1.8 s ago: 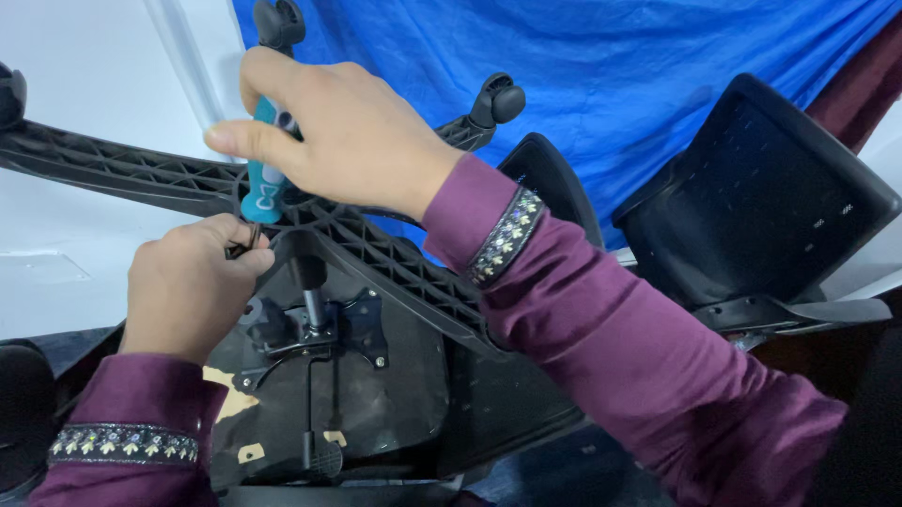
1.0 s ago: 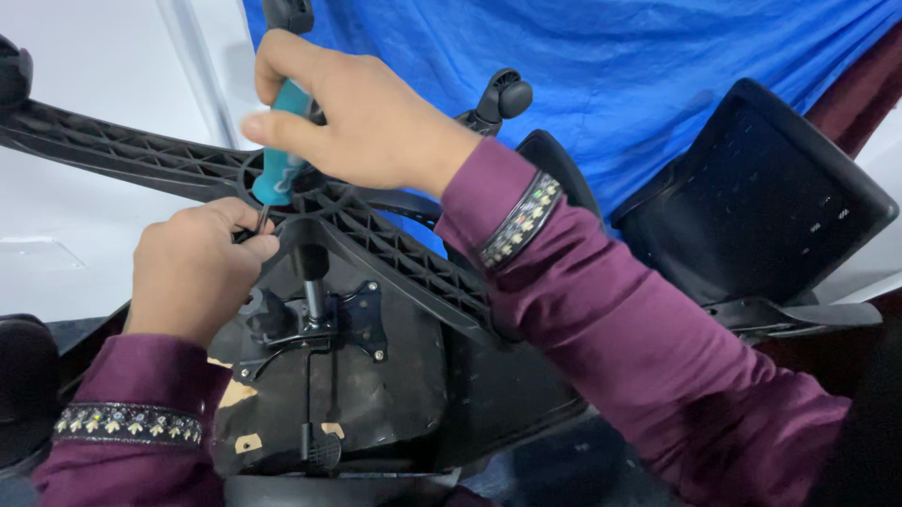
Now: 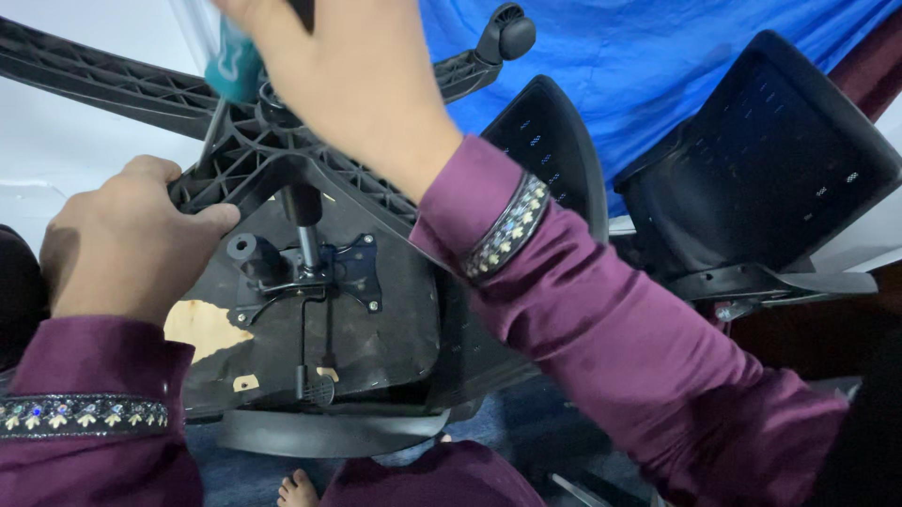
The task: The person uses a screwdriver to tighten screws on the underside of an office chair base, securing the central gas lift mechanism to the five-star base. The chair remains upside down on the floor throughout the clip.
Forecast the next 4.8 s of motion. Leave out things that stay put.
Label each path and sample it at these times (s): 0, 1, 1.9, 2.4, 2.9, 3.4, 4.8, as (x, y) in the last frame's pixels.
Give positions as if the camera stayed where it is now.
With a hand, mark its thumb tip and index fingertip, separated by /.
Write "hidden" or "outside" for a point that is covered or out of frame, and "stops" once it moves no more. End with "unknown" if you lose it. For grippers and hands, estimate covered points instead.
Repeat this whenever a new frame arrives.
teal and gray screwdriver: hidden (196, 133) (218, 110) (225, 106) (234, 108) (240, 105) (229, 103)
left hand: (229, 215)/(171, 188) (228, 186)/(207, 182) (218, 198)/(205, 185) (215, 200)/(203, 186) (216, 202)/(206, 187) (213, 202)/(207, 185) (212, 210)/(209, 200)

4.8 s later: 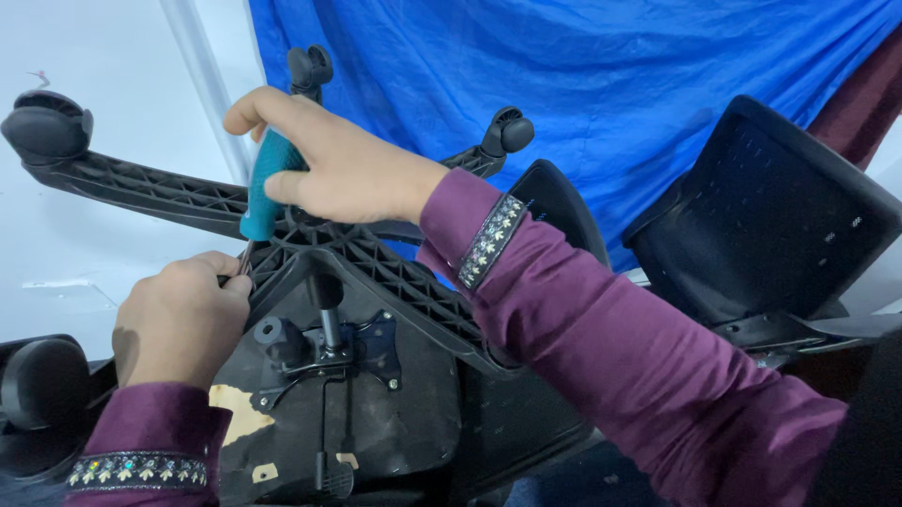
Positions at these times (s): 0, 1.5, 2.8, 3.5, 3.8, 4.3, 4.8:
teal and gray screwdriver: (264, 194) (289, 196) (296, 199) (298, 195) (307, 176) (312, 176) (295, 182)
left hand: (242, 279)/(239, 271) (262, 269)/(252, 248) (261, 271)/(260, 259) (311, 230)/(276, 186) (304, 207)/(292, 178) (301, 205)/(286, 173) (300, 214)/(281, 183)
right hand: (240, 183)/(230, 118) (287, 182)/(292, 129) (286, 169)/(305, 146) (289, 173)/(297, 130) (292, 170)/(300, 132) (293, 164)/(298, 133) (295, 185)/(282, 139)

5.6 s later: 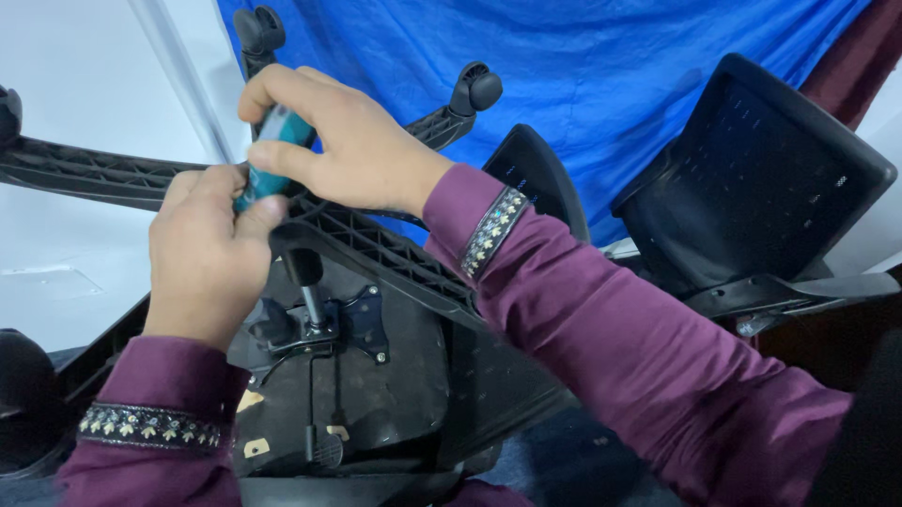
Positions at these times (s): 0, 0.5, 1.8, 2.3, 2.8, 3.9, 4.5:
left hand: (274, 201)/(253, 180) (269, 203)/(242, 185) (286, 218)/(247, 168) (287, 217)/(232, 171) (285, 211)/(237, 186) (282, 224)/(243, 191) (272, 224)/(243, 200)
right hand: (255, 156)/(250, 119) (244, 159)/(233, 131) (247, 171)/(239, 128) (253, 171)/(238, 128) (237, 175)/(227, 130) (226, 157)/(249, 128) (253, 178)/(240, 143)

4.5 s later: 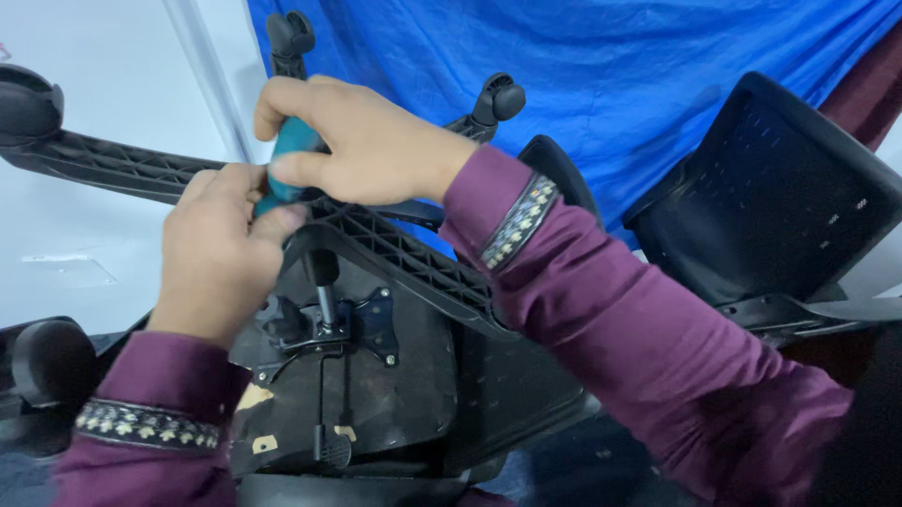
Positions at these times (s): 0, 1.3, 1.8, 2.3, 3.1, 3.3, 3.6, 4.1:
teal and gray screwdriver: (285, 176) (291, 182) (292, 181) (284, 169) (287, 149) (276, 160) (258, 178) (270, 188)
left hand: (292, 213)/(264, 188) (306, 214)/(272, 185) (318, 212)/(278, 176) (302, 200)/(273, 173) (156, 256)/(160, 203) (144, 257)/(152, 199) (176, 249)/(178, 187) (301, 214)/(252, 185)
right hand: (278, 167)/(268, 132) (270, 159)/(294, 128) (274, 155)/(281, 128) (270, 162)/(282, 112) (289, 98)/(315, 95) unknown

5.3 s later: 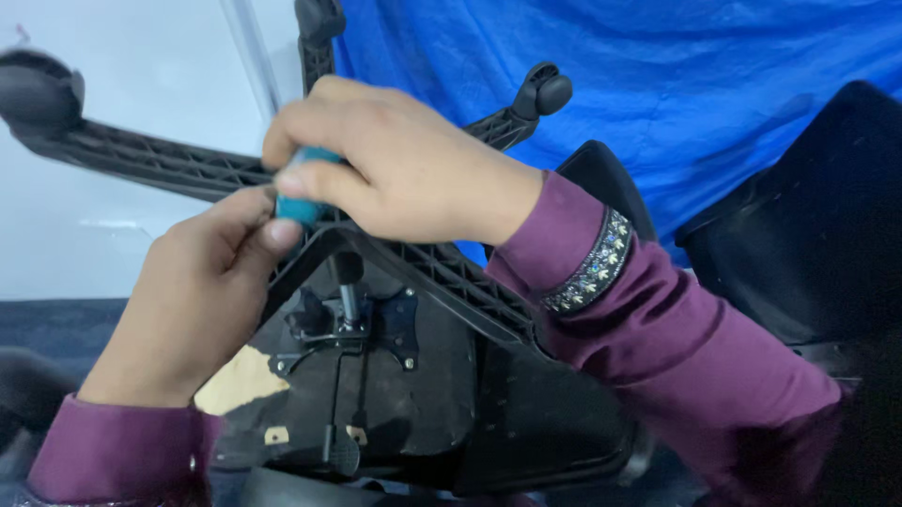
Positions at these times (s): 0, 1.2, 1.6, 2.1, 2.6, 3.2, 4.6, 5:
teal and gray screwdriver: (300, 197) (317, 196) (324, 199) (314, 188) (318, 188) (308, 191) (307, 181) (286, 186)
left hand: (292, 232)/(294, 205) (328, 231)/(316, 212) (348, 235)/(316, 199) (336, 237)/(306, 204) (314, 221)/(304, 196) (331, 241)/(293, 197) (223, 220)/(218, 191) (83, 250)/(25, 204)
right hand: (283, 179)/(288, 157) (313, 193)/(304, 161) (311, 189)/(314, 156) (299, 197)/(301, 142) (294, 187)/(295, 149) (292, 168)/(299, 143) (301, 124)/(329, 110) unknown

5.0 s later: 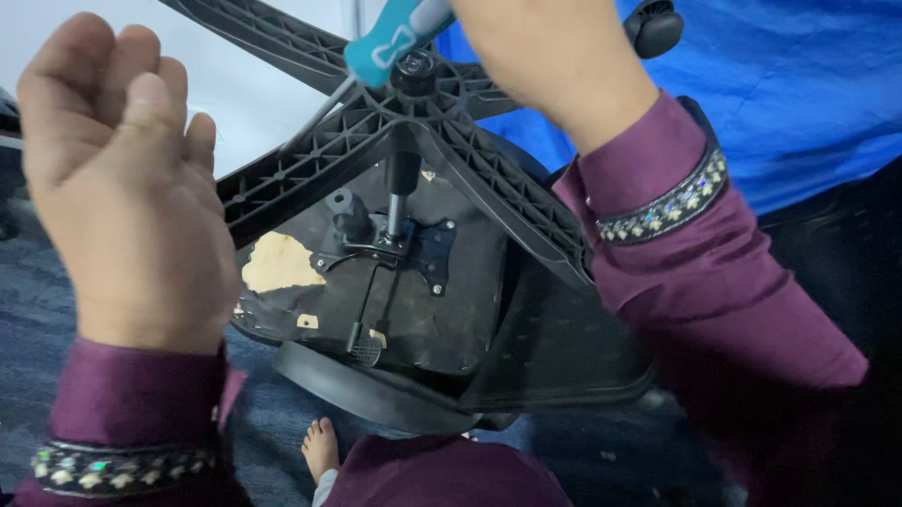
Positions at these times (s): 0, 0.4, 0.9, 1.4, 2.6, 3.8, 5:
teal and gray screwdriver: (364, 79) (339, 77) (356, 96) (353, 91) (334, 97) (359, 104) (357, 95)
left hand: (148, 103)/(96, 39) (302, 133)/(271, 75) (324, 123)/(330, 106) (366, 129)/(345, 98) (353, 111)/(325, 65) (343, 117)/(339, 89) (347, 128)/(344, 118)

